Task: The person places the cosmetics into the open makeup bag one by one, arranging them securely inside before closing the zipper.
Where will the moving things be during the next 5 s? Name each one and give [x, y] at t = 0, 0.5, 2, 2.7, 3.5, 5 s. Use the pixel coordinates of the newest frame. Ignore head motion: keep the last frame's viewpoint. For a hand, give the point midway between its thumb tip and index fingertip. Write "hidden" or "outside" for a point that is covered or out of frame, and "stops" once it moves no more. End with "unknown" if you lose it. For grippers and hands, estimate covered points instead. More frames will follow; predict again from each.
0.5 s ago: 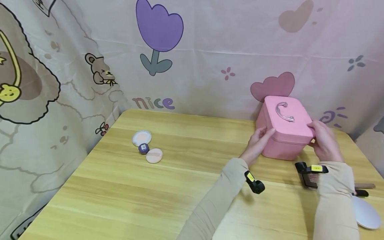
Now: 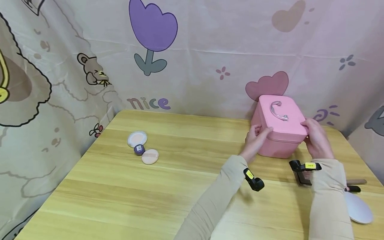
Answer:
pink makeup case with silver handle: [278, 127] [274, 127] [260, 129] [246, 131] [233, 134] [209, 138]
left hand: [265, 125] [259, 123] [242, 127] [226, 130] [212, 135] [187, 139]

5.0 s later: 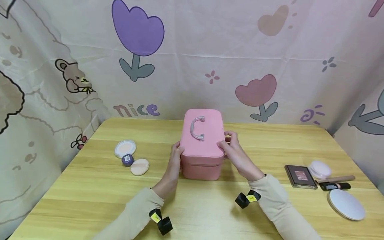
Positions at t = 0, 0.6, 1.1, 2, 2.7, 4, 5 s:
pink makeup case with silver handle: [202, 144] [199, 145] [198, 146] [198, 146] [201, 145] [213, 147] [213, 147]
left hand: [179, 146] [174, 148] [174, 149] [173, 148] [176, 154] [176, 151] [176, 151]
right hand: [218, 138] [214, 138] [214, 136] [181, 157] [184, 150] [250, 123] [256, 129]

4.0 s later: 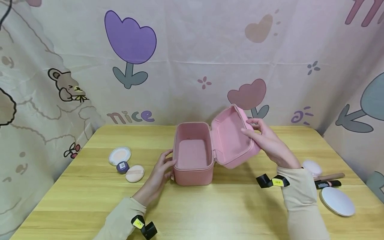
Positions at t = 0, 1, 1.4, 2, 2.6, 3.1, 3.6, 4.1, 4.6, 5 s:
left hand: [170, 155] [170, 156] [170, 156] [170, 156] [170, 154] [148, 135] [127, 132] [116, 138] [114, 145] [114, 149]
right hand: [242, 125] [247, 131] stops

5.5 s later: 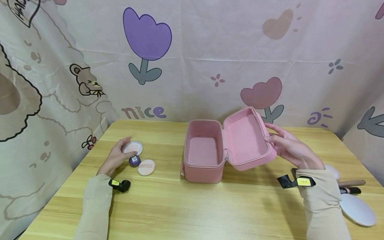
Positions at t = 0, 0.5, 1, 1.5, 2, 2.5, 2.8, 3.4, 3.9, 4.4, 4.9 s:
round white compact with pink powder: [133, 148] [133, 148] [133, 148] [133, 148] [133, 148] [131, 144] [133, 141] [145, 135] [156, 136] [169, 142] [176, 146]
left hand: [128, 145] [126, 146] [127, 146] [126, 146] [125, 145] [125, 143] [127, 140] [138, 135] [149, 136] [162, 141] [172, 146]

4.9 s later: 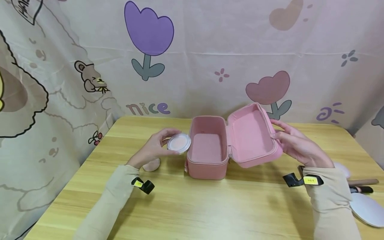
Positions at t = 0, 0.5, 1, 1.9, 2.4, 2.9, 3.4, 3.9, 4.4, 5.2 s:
round white compact with pink powder: [179, 143] [184, 147] [188, 148] [199, 147] [208, 146] [213, 149] [215, 149] [212, 159] stops
left hand: [175, 143] [180, 147] [185, 149] [198, 148] [207, 148] [213, 151] [214, 152] [210, 133] [209, 134] [218, 144]

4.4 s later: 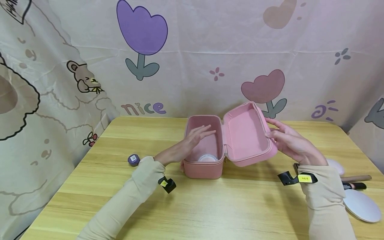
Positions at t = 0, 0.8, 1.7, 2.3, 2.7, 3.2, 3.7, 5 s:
left hand: [205, 133] [213, 144] [208, 152] [203, 147] [193, 140] [178, 135] [165, 136] [147, 140]

